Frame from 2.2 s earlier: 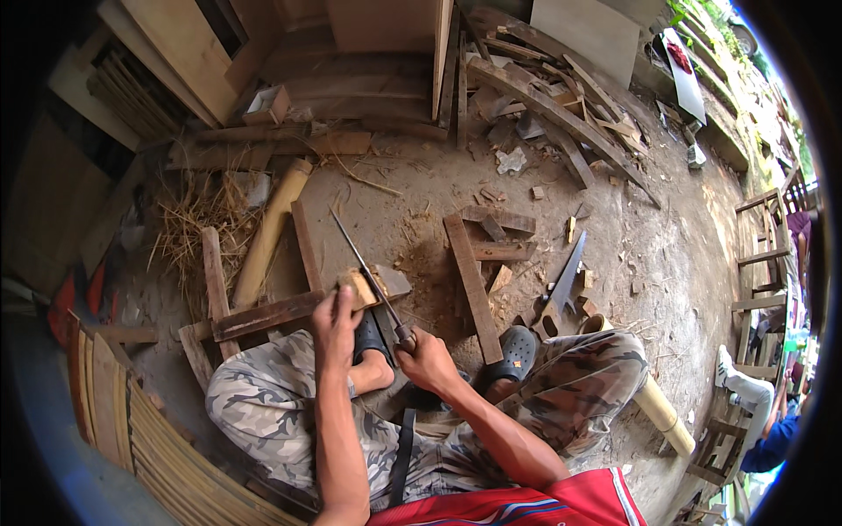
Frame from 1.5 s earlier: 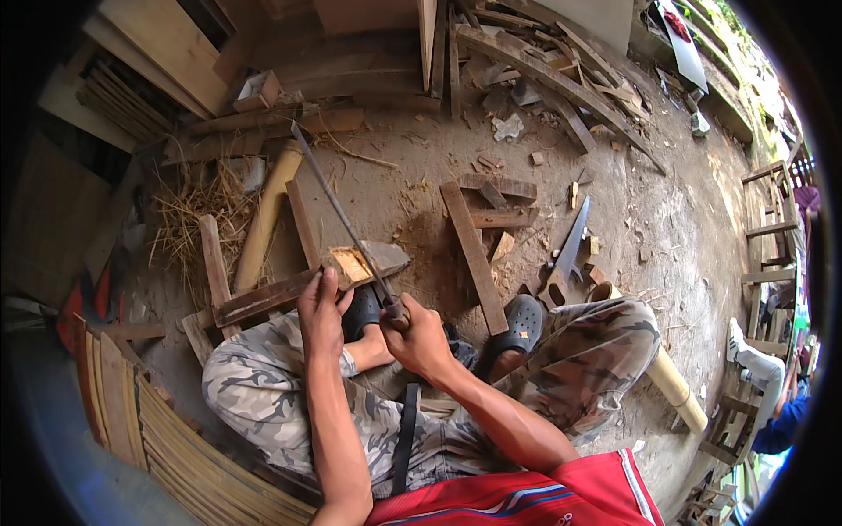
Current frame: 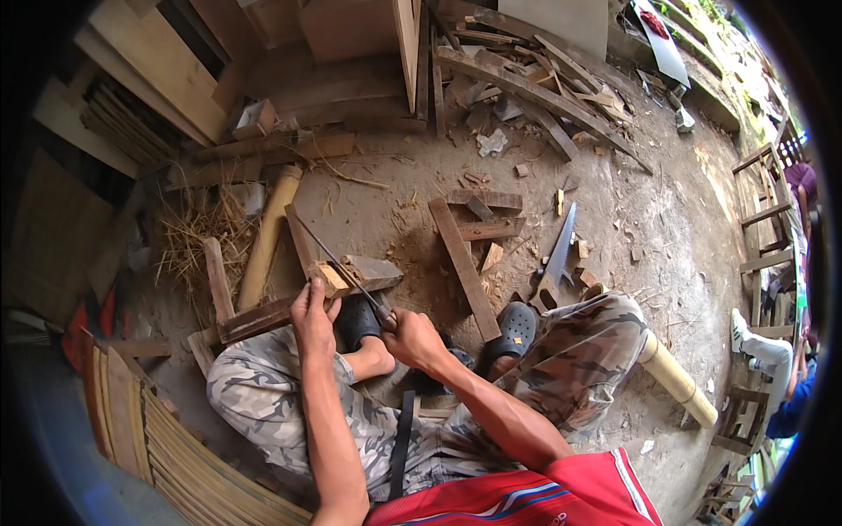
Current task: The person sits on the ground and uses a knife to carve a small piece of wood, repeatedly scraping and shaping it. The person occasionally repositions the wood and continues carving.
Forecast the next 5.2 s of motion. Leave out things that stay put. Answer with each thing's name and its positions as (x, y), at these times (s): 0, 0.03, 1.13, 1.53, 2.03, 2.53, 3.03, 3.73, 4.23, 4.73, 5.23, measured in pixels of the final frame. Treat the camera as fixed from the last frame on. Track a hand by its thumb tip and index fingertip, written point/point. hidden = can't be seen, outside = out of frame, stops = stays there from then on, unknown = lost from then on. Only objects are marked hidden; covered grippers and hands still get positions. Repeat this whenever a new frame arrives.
long machete knife: (343, 267) (343, 264) (341, 237) (352, 259) (353, 247) (399, 213) (354, 230) (375, 224) (371, 219) (367, 261) (369, 230)
wood piece with carved tenon: (357, 276) (356, 276) (352, 269) (358, 265) (354, 249) (358, 223) (350, 247) (362, 262) stops
left hand: (317, 275)/(328, 270) (317, 277)/(328, 272) (311, 272)/(323, 266) (316, 262)/(328, 258) (310, 223)/(311, 219) (319, 180)/(315, 172) (322, 222)/(328, 223) (319, 257)/(340, 255) (329, 252)/(359, 251) (332, 257)/(353, 247) (325, 255)/(345, 246)
right hand: (386, 326)/(394, 322) (385, 326)/(393, 322) (377, 310)/(389, 306) (401, 308)/(413, 299) (372, 303)/(393, 291) (399, 267)/(416, 260) (380, 297)/(391, 281) (385, 315)/(403, 313) (378, 309)/(395, 311) (384, 315)/(403, 318) (388, 315)/(407, 316)

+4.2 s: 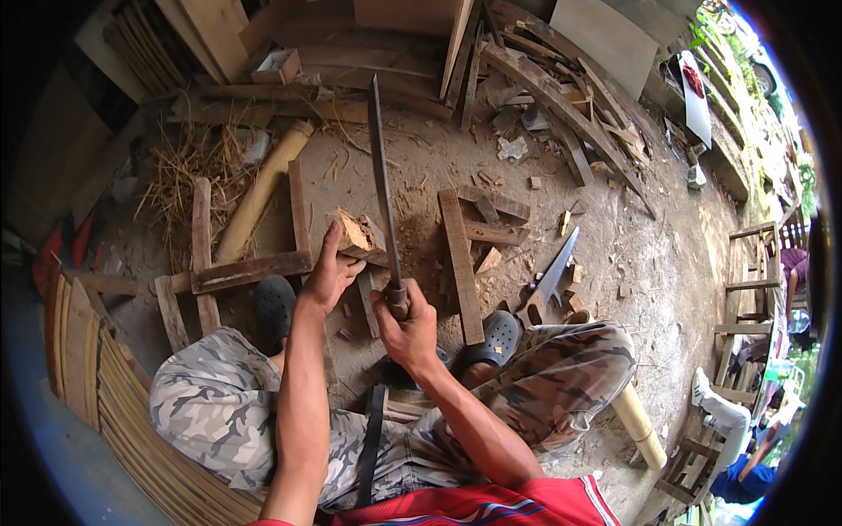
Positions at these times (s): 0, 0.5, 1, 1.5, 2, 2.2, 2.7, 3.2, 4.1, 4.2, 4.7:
long machete knife: (385, 200) (369, 243) (380, 211) (372, 249) (376, 246) (380, 232) (410, 196) (409, 191) (373, 207) (371, 275) (375, 224)
left hand: (331, 225)/(358, 230) (332, 230)/(353, 224) (325, 226)/(344, 221) (335, 221)/(350, 218) (341, 221)/(349, 220) (348, 221)/(354, 218) (354, 217)/(359, 217) (357, 219)/(370, 219) (317, 232)/(337, 231) stops
right hand: (372, 297)/(389, 302) (376, 304)/(395, 311) (381, 305)/(400, 309) (384, 315)/(396, 312) (386, 316)/(403, 319) (395, 313)/(415, 316) (408, 298)/(417, 298) (401, 289)/(413, 290) (367, 302)/(387, 304) (365, 308)/(384, 306) (372, 317)/(390, 316)

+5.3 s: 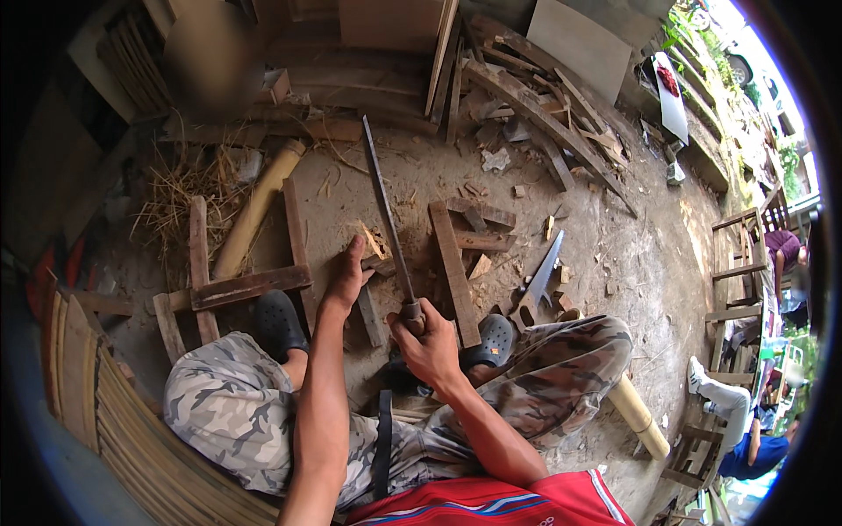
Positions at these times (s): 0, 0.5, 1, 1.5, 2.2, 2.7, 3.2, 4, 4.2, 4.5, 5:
long machete knife: (389, 224) (386, 225) (391, 223) (379, 224) (386, 224) (373, 231) (382, 225) (424, 240) (439, 251) (418, 298) (426, 297)
wood piece with carved tenon: (376, 250) (380, 250) (383, 250) (374, 250) (378, 249) (375, 247) (375, 249) (350, 251) (336, 259) (326, 274) (329, 276)
left hand: (355, 236)/(354, 235) (371, 245)/(376, 246) (372, 244)/(381, 248) (367, 242)/(364, 239) (367, 241)/(364, 236) (366, 242)/(366, 238) (365, 239)/(365, 235) (317, 239)/(315, 241) (305, 251)/(280, 251) (289, 277)/(277, 282) (268, 285)/(260, 295)
right hand: (392, 318)/(410, 323) (395, 314)/(410, 315) (399, 314)/(412, 316) (394, 316)/(409, 316) (395, 316)/(410, 317) (394, 315)/(408, 316) (394, 318)/(408, 319) (420, 319)/(428, 328) (430, 310)/(438, 322) (410, 329)/(414, 342) (416, 326)/(426, 323)

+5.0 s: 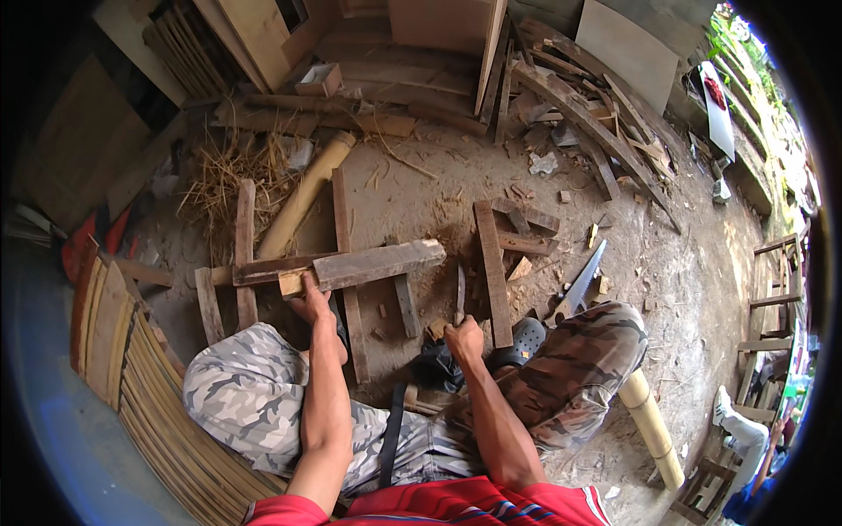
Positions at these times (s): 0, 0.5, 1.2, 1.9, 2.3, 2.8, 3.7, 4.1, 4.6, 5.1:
long machete knife: (460, 296) (431, 226) stops
wood piece with carved tenon: (366, 267) (366, 251) (351, 270) (414, 280) (424, 285) stops
hand saw with wooden handle: (578, 288) (578, 288) (578, 288) (578, 288) (578, 288) (578, 288) (574, 283) (572, 276) (570, 262) (458, 298)
flat brown wooden plank: (495, 272) (495, 272) (495, 272) (486, 265) (486, 257) (483, 255) (485, 263) stops
left hand: (304, 271)/(295, 280) (269, 260)/(281, 249) (227, 272)/(254, 255) (362, 272)/(370, 283) (368, 274)/(376, 284) (395, 288)/(377, 293) (424, 305)/(435, 267) (414, 304)/(422, 263) (438, 307)/(423, 259) (437, 304)/(428, 267)
right hand: (449, 324)/(459, 322) (481, 266)/(470, 259) (461, 261)/(446, 265) (483, 303)/(511, 303) (467, 320)/(489, 315) (468, 319)/(488, 312) (542, 325)/(560, 328) (548, 311)/(557, 316) (585, 273)/(576, 287) (490, 373)/(497, 374)

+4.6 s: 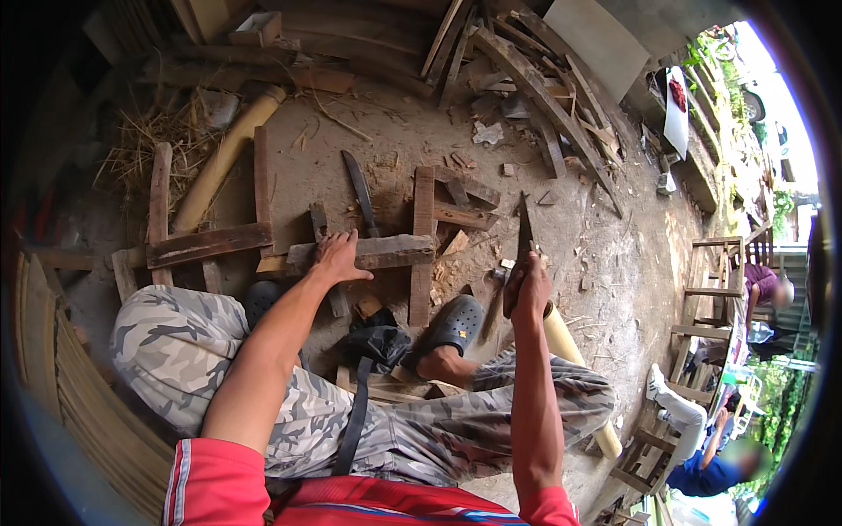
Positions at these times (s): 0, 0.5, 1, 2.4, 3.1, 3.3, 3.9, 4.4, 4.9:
hand saw with wooden handle: (524, 247) (404, 297) (399, 305) (461, 270) (483, 242) (458, 234) (394, 266) (405, 287) (408, 276)
left hand: (369, 281)/(354, 229) (368, 278)/(359, 238) (364, 278)/(361, 235) (360, 280)/(357, 242) (360, 276)/(358, 240) (360, 279)/(358, 242) (379, 277)/(367, 237) (388, 241)/(378, 239) (390, 238)/(375, 247)
right hand: (532, 255)/(521, 269) (433, 363)/(439, 361) (421, 369)/(430, 364) (399, 346)/(415, 316) (402, 326)/(419, 293) (409, 335)/(426, 304) (408, 343)/(422, 315) (410, 358)/(430, 327) (401, 368)/(418, 338)

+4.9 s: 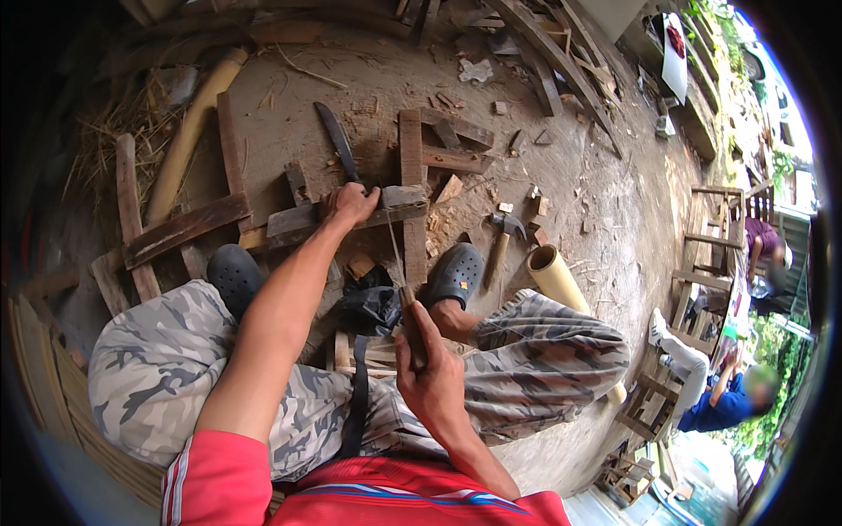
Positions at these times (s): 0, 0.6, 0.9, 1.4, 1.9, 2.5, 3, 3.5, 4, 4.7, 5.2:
hand saw with wooden handle: (400, 270) (400, 267) (405, 265) (404, 260) (403, 257) (399, 250) (396, 244) (395, 244) (402, 257) (438, 253) (453, 243)
left hand: (377, 190)/(362, 201) (375, 191)/(358, 203) (377, 189)/(357, 204) (375, 188)/(357, 203) (373, 190)/(353, 201) (371, 191)/(354, 204) (364, 196)/(353, 199) (368, 194)/(353, 200) (373, 193)/(356, 202) (377, 171)/(378, 179) (401, 144)/(403, 158)
right hand: (402, 340)/(418, 305) (397, 337)/(414, 297) (405, 337)/(422, 299) (401, 326)/(420, 287) (399, 324)/(415, 285) (399, 307)/(411, 271) (387, 294)/(407, 251) (383, 305)/(406, 258) (394, 314)/(413, 269) (496, 327)/(482, 297) (509, 321)/(495, 295)

